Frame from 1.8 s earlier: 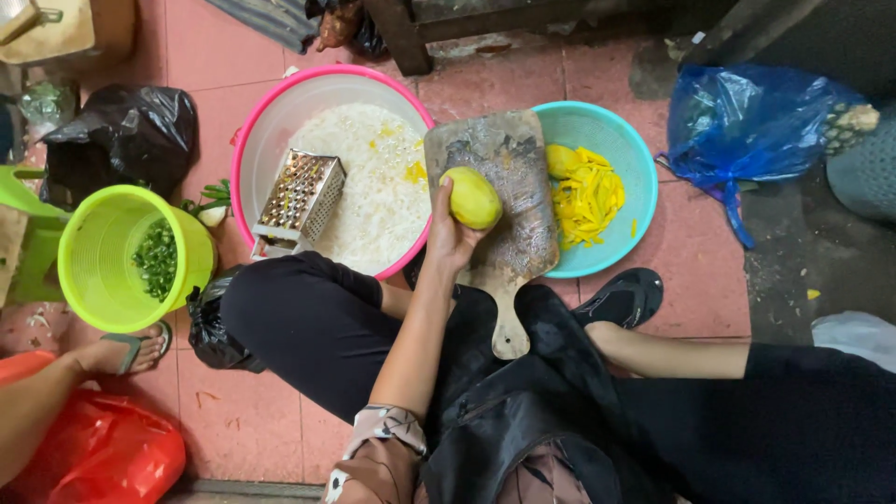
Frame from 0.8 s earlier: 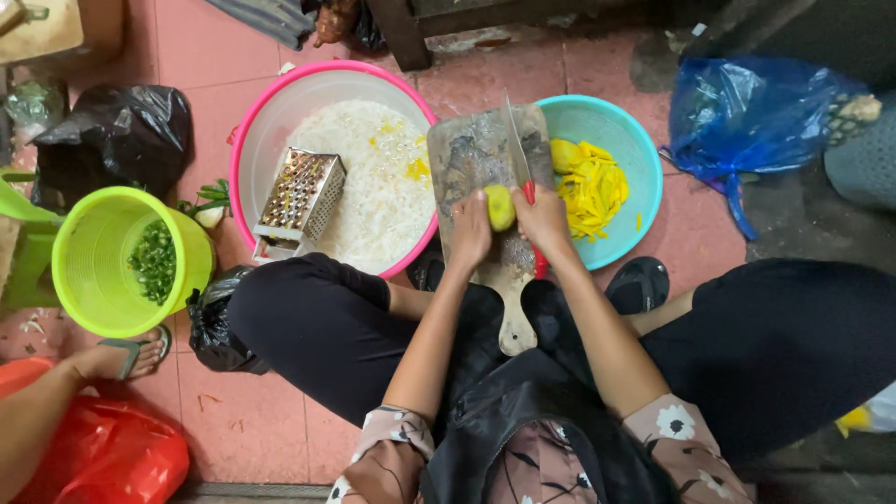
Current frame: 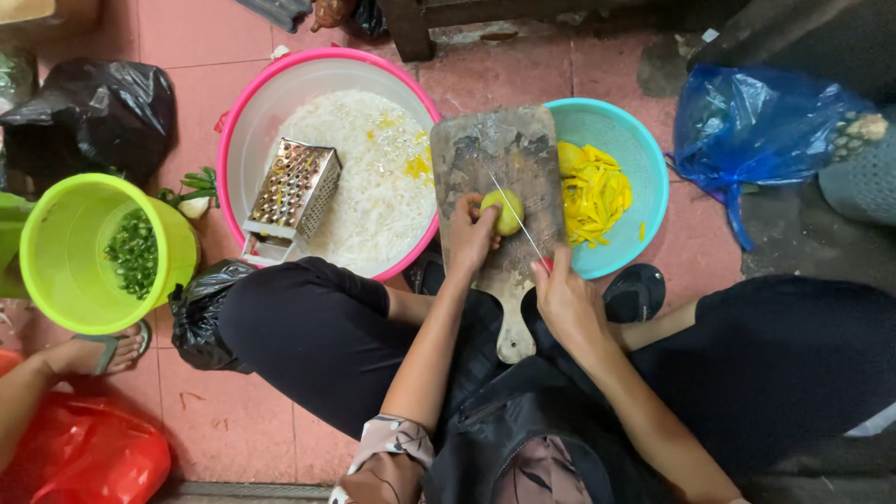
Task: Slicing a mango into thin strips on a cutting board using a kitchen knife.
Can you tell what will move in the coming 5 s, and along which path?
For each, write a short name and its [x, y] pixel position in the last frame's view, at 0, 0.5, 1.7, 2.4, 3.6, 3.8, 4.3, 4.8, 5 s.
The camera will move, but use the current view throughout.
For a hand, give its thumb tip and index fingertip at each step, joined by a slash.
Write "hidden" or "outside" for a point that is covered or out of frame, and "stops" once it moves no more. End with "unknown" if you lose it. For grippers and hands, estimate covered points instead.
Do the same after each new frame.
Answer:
red-handled kitchen knife: [529, 238] [537, 244] [517, 230] [509, 228] [502, 228] [503, 227] [526, 250] [521, 164] [533, 199]
peeled mango: [501, 211] [506, 212] [504, 215] [497, 215] [495, 221] [494, 222] [466, 199] [476, 218] [493, 219]
oval mango half: hidden hidden hidden hidden hidden hidden [533, 194] [510, 167] [505, 150]
left hand: [498, 208]/[485, 204] [512, 214]/[487, 197] [505, 217]/[484, 202] [491, 216]/[475, 206] [483, 221]/[470, 217] [483, 222]/[470, 217] [482, 196]/[445, 181] [483, 226]/[460, 191] [498, 237]/[475, 197]
right hand: [538, 268]/[554, 253] [540, 280]/[563, 277] [537, 258]/[547, 251] [533, 254]/[539, 249] [519, 247]/[528, 243] [521, 248]/[526, 245] [543, 277]/[551, 278] [512, 199]/[535, 163] [523, 209]/[540, 197]

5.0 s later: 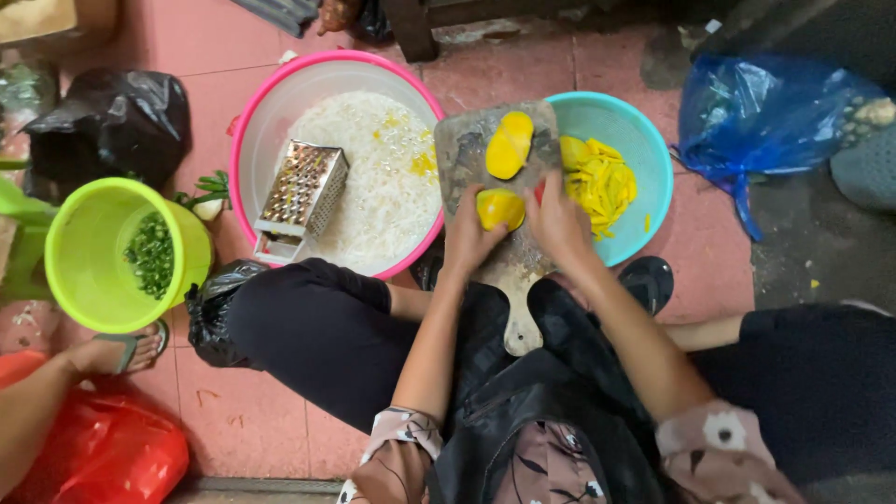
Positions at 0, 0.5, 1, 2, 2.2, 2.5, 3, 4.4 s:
red-handled kitchen knife: [539, 189] [533, 247] [520, 225] [529, 234] [529, 235] [536, 238] [544, 241] [527, 269]
peeled mango: [500, 210] [517, 210] [517, 211] [513, 217] [513, 217] [512, 215] [479, 221] [483, 214]
left hand: [506, 228]/[482, 189] [523, 234]/[503, 193] [521, 233]/[501, 194] [518, 228]/[498, 198] [518, 230]/[500, 199] [518, 233]/[497, 200] [478, 220]/[451, 222] [461, 194]/[459, 197]
right hand: [529, 199]/[547, 186] [544, 283]/[560, 277] [535, 258]/[545, 254] [548, 266]/[555, 258] [546, 263]/[553, 255] [545, 269]/[551, 267] [552, 272]/[563, 269] [540, 311]/[548, 271]

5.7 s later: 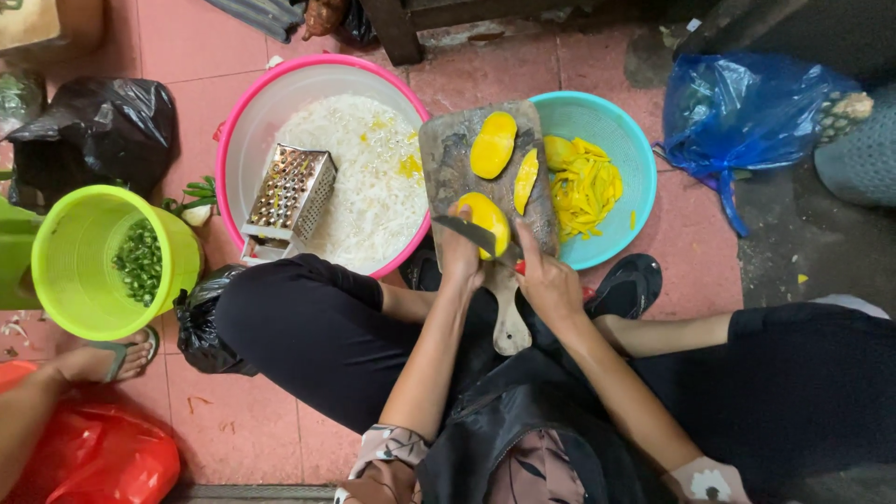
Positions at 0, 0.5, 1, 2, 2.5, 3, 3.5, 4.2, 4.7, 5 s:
red-handled kitchen knife: [493, 246] [495, 241] [494, 233] [500, 224] [477, 207] [464, 200] [501, 197] [502, 243] [481, 215] [482, 215]
peeled mango: [483, 224] [490, 233] [495, 233] [480, 230] [471, 238] [469, 239] [466, 203] [460, 216] stops
mango slice: hidden hidden hidden hidden [469, 216] [458, 207] [512, 192] stops
left hand: [461, 205]/[461, 202] [466, 206]/[474, 201] [472, 214]/[479, 212] [463, 209]/[465, 209] [459, 212]/[466, 212] [467, 220]/[459, 212] [466, 193]/[451, 190] [468, 210]/[449, 213] stops
right hand: [518, 264]/[522, 219] [525, 267]/[525, 217] [524, 255]/[526, 210] [522, 240]/[519, 199] [508, 224]/[490, 187] [493, 224]/[480, 194] [498, 215]/[520, 189] [512, 267]/[529, 262] [493, 234]/[506, 234] [503, 233]/[507, 234]

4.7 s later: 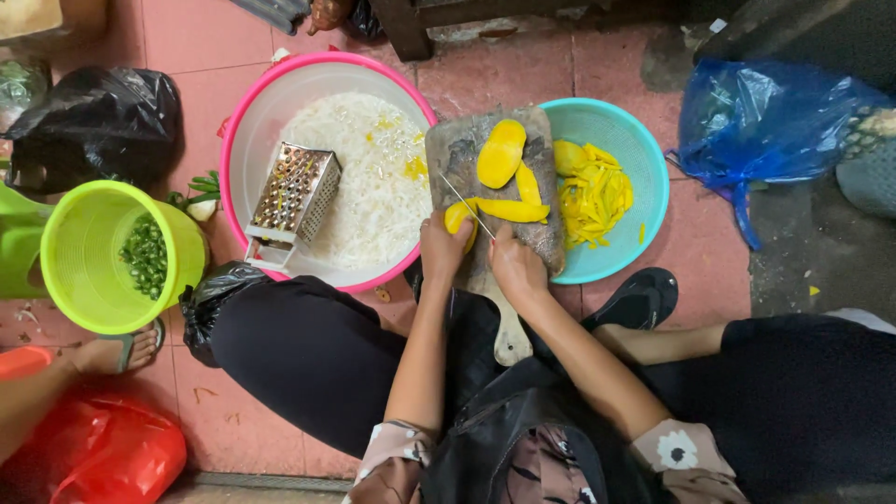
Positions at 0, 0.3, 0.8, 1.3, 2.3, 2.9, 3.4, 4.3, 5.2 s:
red-handled kitchen knife: [480, 223] [481, 223] [481, 213] [512, 224] [530, 250] [501, 261] [490, 264] [491, 267] [486, 261]
peeled mango: [461, 221] [460, 221] [461, 219] [460, 226] [475, 216] [484, 215] [484, 218] [472, 226] [467, 226]
left hand: [468, 221]/[448, 219] [468, 219]/[446, 218] [469, 222]/[448, 220] [465, 219]/[451, 220] [443, 187]/[473, 198] [455, 190]/[481, 203] [457, 190]/[472, 203] [449, 203]/[452, 201] [441, 207]/[445, 207]
right hand: [492, 242]/[506, 242] [502, 242]/[507, 243] [493, 237]/[506, 236] [525, 244]/[539, 244] [526, 263]/[540, 223] [505, 287]/[523, 231] [491, 286]/[509, 226] [489, 288]/[511, 226] [518, 262]/[510, 219]

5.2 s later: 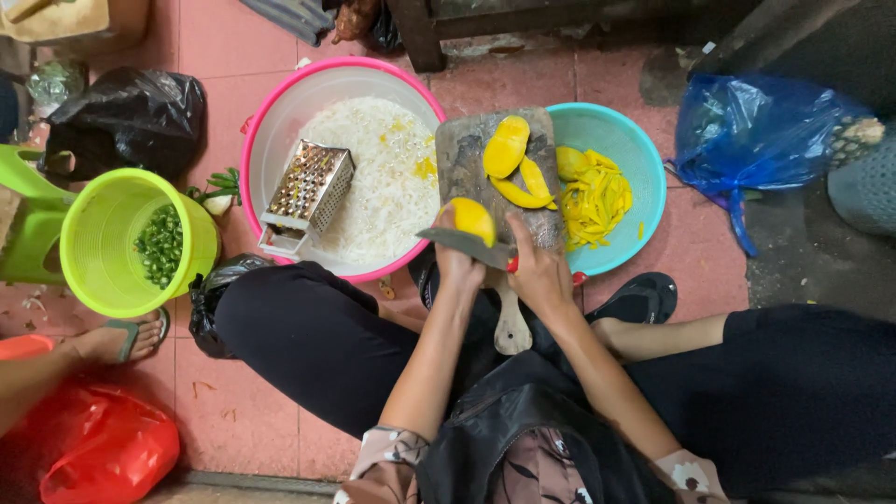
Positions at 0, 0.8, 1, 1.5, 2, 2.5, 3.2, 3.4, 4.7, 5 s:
red-handled kitchen knife: [487, 253] [496, 230] [501, 242] [493, 240] [490, 241] [502, 236] [492, 226] [494, 225] [492, 234] [496, 233]
peeled mango: [470, 221] [478, 216] [469, 211] [469, 214] [470, 215] [504, 235] [499, 233] [497, 226] stops
left hand: [446, 202]/[450, 203] [451, 197]/[453, 200] [444, 193]/[449, 198] [452, 194]/[448, 198] [459, 191]/[461, 187] [492, 214]/[508, 228] [496, 246]/[482, 218] [494, 237]/[484, 214] [488, 226]/[483, 216] [485, 229]/[479, 221]
right hand: [518, 256]/[511, 212] [507, 256]/[510, 205] [525, 257]/[527, 211] [513, 256]/[513, 207] [510, 257]/[505, 208] [514, 262]/[512, 211] [500, 252]/[515, 212] [511, 263]/[529, 216] [518, 261]/[522, 236] [514, 258]/[524, 236]

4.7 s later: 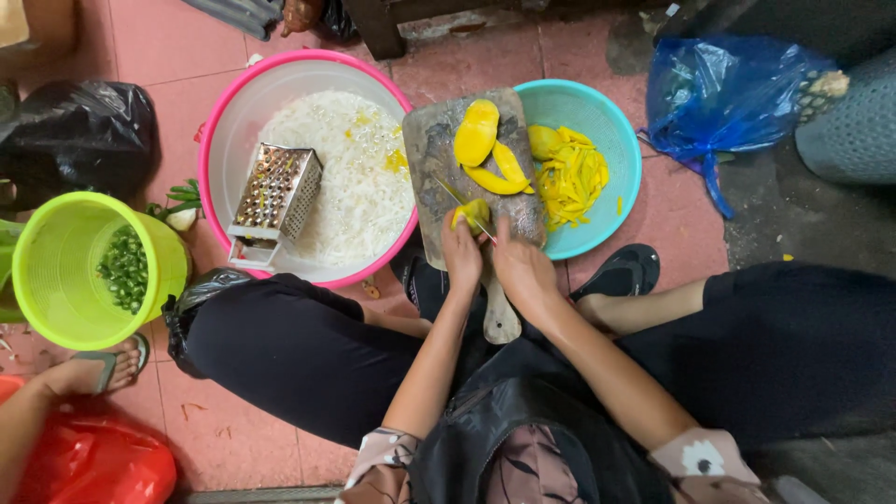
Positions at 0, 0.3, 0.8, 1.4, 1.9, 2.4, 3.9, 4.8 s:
red-handled kitchen knife: [476, 221] [480, 220] [486, 220] [489, 218] [488, 223] [500, 234] [522, 216] [500, 233]
peeled mango: [472, 216] [476, 216] [477, 219] [473, 220] [472, 223] [468, 224] [493, 232] [470, 207]
mango slice: hidden hidden hidden hidden hidden [490, 228] [470, 199] hidden
left hand: [471, 214]/[465, 204] [468, 217]/[461, 209] [465, 221]/[461, 212] [461, 225]/[458, 215] [458, 226]/[457, 216] [452, 225]/[452, 215] [490, 229]/[472, 220] [444, 177]/[470, 186]
right hand: [505, 247]/[506, 221] [501, 245]/[509, 221] [507, 247]/[512, 230] [505, 241]/[512, 231] [510, 244]/[515, 232] [520, 256]/[528, 247] [502, 231]/[514, 234] [502, 260]/[516, 208]

